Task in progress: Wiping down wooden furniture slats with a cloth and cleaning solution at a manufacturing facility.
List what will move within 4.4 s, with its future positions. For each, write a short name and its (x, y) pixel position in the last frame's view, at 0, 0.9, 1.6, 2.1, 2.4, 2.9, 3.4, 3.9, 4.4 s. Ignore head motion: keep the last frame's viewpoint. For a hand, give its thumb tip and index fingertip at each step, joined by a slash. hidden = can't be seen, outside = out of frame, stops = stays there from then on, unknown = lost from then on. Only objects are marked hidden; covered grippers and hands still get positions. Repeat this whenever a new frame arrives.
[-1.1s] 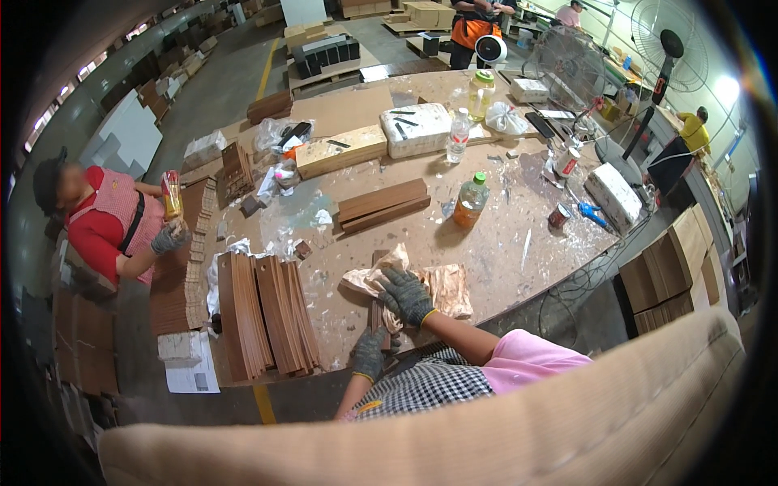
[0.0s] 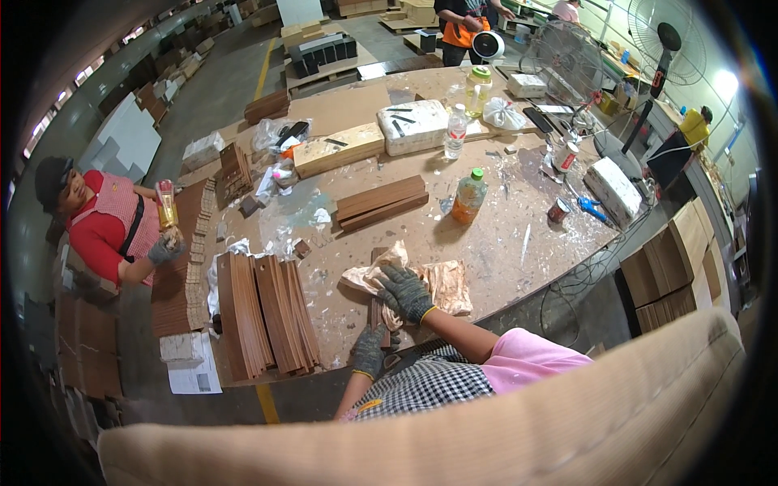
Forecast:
brown wooden slat with a hole: (376, 306) (376, 303) (376, 289) (411, 306) (423, 311) (410, 308) (355, 322) (389, 312) (382, 310)
stained beige wiping cloth: (376, 276) (378, 267) (378, 313) (394, 295) (410, 298) (402, 284) (457, 251) (461, 286) (462, 284)
left hand: (379, 326)/(386, 326) (378, 324)/(384, 328) (393, 334)/(391, 332) (401, 355)/(402, 342) (405, 358)/(409, 344) (403, 362)/(392, 342) (365, 372)/(343, 359) (383, 360)/(364, 342) (378, 358)/(358, 342)
right hand: (381, 293)/(375, 277) (379, 281)/(375, 267) (398, 327)/(389, 317) (408, 306)/(397, 306) (415, 309)/(407, 310) (407, 292)/(402, 298) (456, 269)/(465, 257) (461, 305)/(468, 288) (462, 305)/(466, 288)

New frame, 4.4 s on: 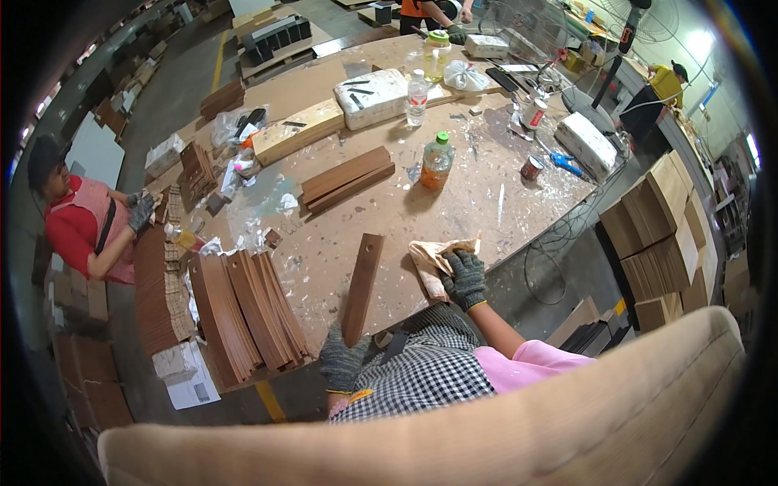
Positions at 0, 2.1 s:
brown wooden slat with a hole: (362, 289) (337, 274)
left hand: (366, 339)/(343, 325) (343, 323)/(316, 308)

